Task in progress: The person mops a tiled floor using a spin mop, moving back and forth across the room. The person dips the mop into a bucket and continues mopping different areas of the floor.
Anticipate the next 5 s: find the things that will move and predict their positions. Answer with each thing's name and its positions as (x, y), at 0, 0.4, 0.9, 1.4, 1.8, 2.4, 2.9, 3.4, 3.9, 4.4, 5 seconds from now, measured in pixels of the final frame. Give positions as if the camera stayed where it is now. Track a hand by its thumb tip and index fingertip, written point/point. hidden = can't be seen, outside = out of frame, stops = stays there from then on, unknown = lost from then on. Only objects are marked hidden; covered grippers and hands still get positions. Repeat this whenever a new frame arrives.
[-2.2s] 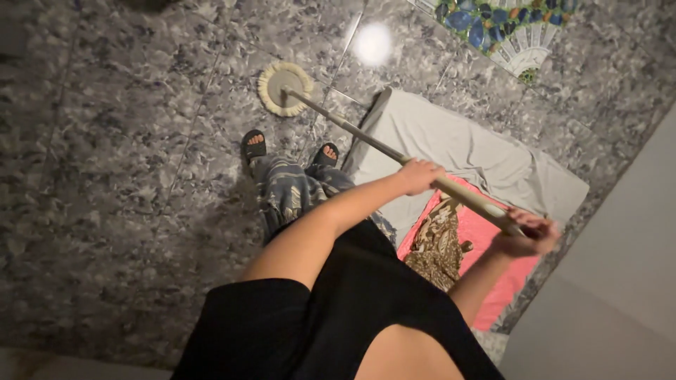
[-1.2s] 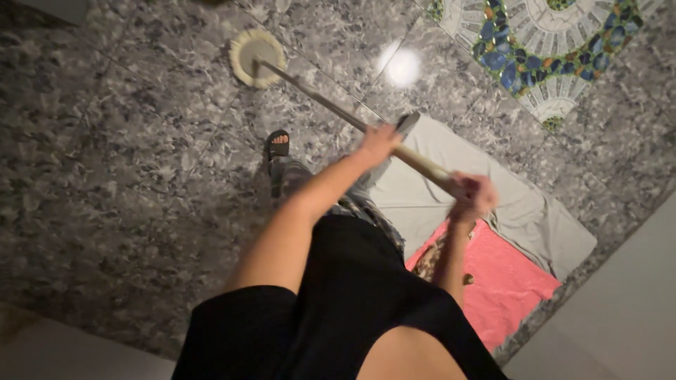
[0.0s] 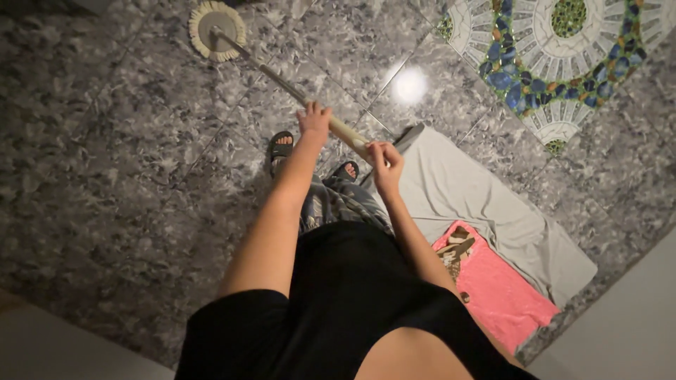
spin mop with round head and long handle: (283, 84) (371, 139) (385, 162) (272, 104) (337, 132) (372, 161) (268, 111) (255, 126) (263, 140) (153, 86) (252, 163)
left hand: (323, 129)/(329, 111) (429, 182)/(430, 173) (440, 211)/(441, 199) (313, 150)/(315, 130) (384, 170)/(394, 159) (425, 206)/(433, 204) (315, 147)/(319, 132) (314, 165)/(318, 149) (332, 182)/(337, 164) (228, 124)/(223, 102) (326, 205)/(339, 190)
right hand: (373, 140)/(369, 156) (504, 207)/(512, 218) (548, 263)/(525, 259) (356, 174)/(353, 179) (465, 207)/(454, 201) (531, 258)/(520, 258) (346, 181)/(358, 173) (331, 205)/(333, 197) (344, 229)/(344, 219) (208, 148)/(207, 144) (322, 262)/(321, 254)

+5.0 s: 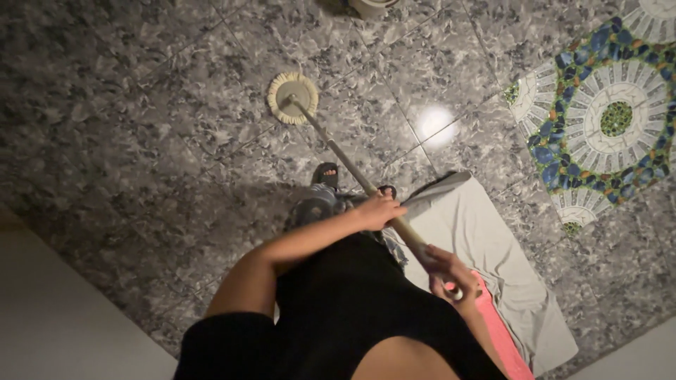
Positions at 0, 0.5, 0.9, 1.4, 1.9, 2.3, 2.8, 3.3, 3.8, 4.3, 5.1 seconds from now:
spin mop with round head and long handle: (350, 166) (282, 89) (299, 107) (368, 191) (297, 93) (337, 143) (386, 213) (327, 154) (406, 223) (362, 197) (404, 218)
left hand: (388, 221)/(406, 211) (319, 141)/(320, 123) (349, 136)/(343, 124) (409, 250)/(419, 235) (325, 128)/(323, 109) (373, 186)/(377, 177) (422, 259)/(435, 250) (349, 191)/(357, 173) (457, 267)/(467, 266) (401, 230)/(406, 224) (459, 266)/(465, 259)
right hand: (425, 278)/(423, 270) (334, 176)/(334, 168) (358, 186)/(356, 176) (441, 302)/(441, 284) (348, 169)/(347, 153) (406, 230)/(407, 213) (468, 324)/(472, 304) (382, 242)/(382, 235) (524, 326)/(526, 323) (440, 287)/(443, 280) (557, 330)/(549, 317)

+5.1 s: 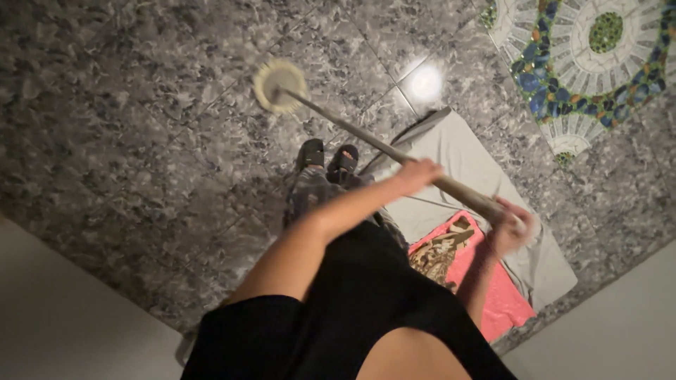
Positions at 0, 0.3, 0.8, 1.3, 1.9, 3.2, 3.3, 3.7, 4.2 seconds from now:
spin mop with round head and long handle: (364, 137) (382, 155) (309, 110) (378, 139) (407, 141) (414, 126) (398, 100) outside (366, 43)
left hand: (430, 186)/(436, 178) (446, 202)/(453, 202) (356, 159)/(363, 132) (432, 180)/(442, 172) (442, 192)/(453, 189) (452, 187)/(467, 184) (432, 156)/(446, 152) (322, 44)/(333, 23) (422, 122)/(435, 117)
right hand: (523, 218)/(518, 212) (539, 244)/(528, 230) (397, 161)/(402, 160) (521, 207)/(503, 206) (533, 236)/(518, 231) (540, 238)/(519, 224) (513, 194)/(498, 192) (343, 36)/(367, 34) (499, 126)/(491, 132)

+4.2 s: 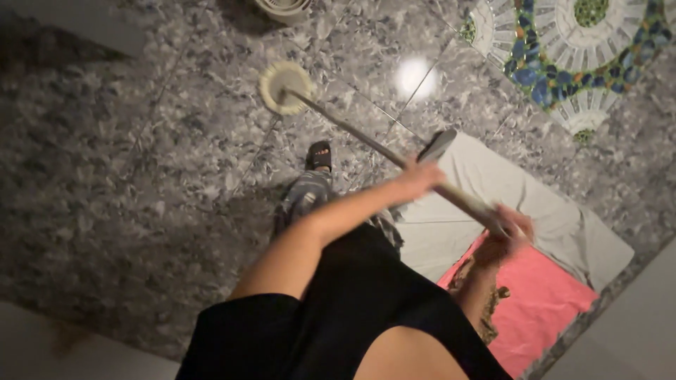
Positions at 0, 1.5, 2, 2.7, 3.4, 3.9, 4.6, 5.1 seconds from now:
spin mop with round head and long handle: (370, 141) (351, 104) (257, 33) (330, 81) (203, 11) outside (296, 53) (226, 8)
left hand: (437, 186)/(449, 179) (405, 155)/(418, 145) (312, 87)/(312, 64) (393, 127)/(393, 112) (277, 48)/(270, 29) (292, 57)/(291, 36) (374, 110)/(376, 93) (302, 74)/(302, 49)
right hand: (517, 216)/(510, 218) (444, 169)/(437, 155) (332, 86)/(329, 76) (420, 134)/(415, 124) (284, 46)/(286, 41) (272, 42)/(276, 33) (398, 105)/(392, 94) (306, 63)/(306, 52)

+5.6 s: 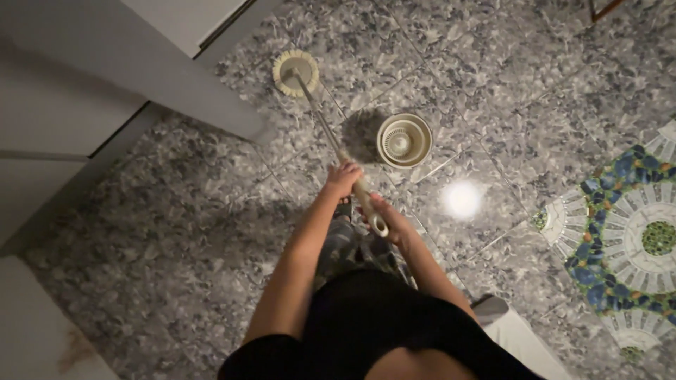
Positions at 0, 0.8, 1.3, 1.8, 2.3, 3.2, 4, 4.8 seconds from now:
spin mop with round head and long handle: (330, 136) (390, 193) (343, 135) (308, 116) (340, 142) (334, 141) (297, 109) (364, 179)
left hand: (354, 188)/(363, 175) (436, 262)/(440, 247) (382, 187)/(387, 178) (342, 168)/(350, 157) (373, 195)/(377, 183) (361, 188)/(367, 180) (326, 155)/(333, 148) (392, 226)/(398, 223)
right hand: (367, 197)/(365, 192) (463, 291)/(457, 271) (389, 198)/(389, 187) (338, 176)/(339, 166) (388, 206)/(382, 196) (373, 204)/(374, 193) (325, 170)/(330, 164) (413, 262)/(416, 244)

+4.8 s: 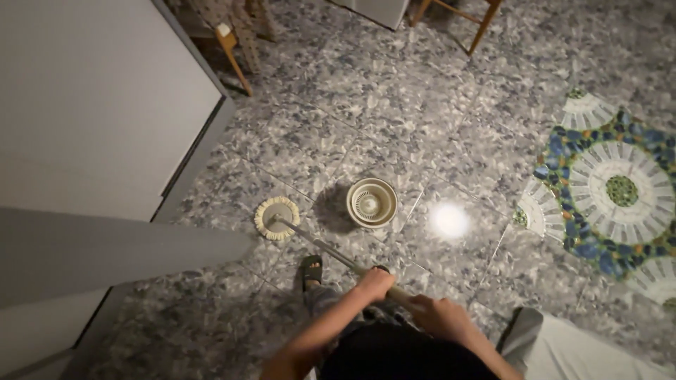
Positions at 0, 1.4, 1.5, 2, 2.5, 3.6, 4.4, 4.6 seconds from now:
spin mop with round head and long handle: (341, 258) (290, 231) (303, 240) (336, 262) (294, 239) (276, 232) (347, 271) (330, 261)
left hand: (386, 289)/(391, 283) (336, 252)/(341, 250) (350, 264)/(355, 258) (383, 295)/(385, 284) (348, 265)/(345, 260) (323, 253)/(324, 251) (403, 301)/(404, 299) (379, 286)/(381, 287)
right hand: (417, 319)/(412, 299) (348, 278)/(343, 273) (364, 284)/(359, 280) (407, 313)/(407, 298) (359, 279)/(356, 268) (332, 265)/(334, 257) (440, 329)/(427, 313) (410, 314)/(398, 299)

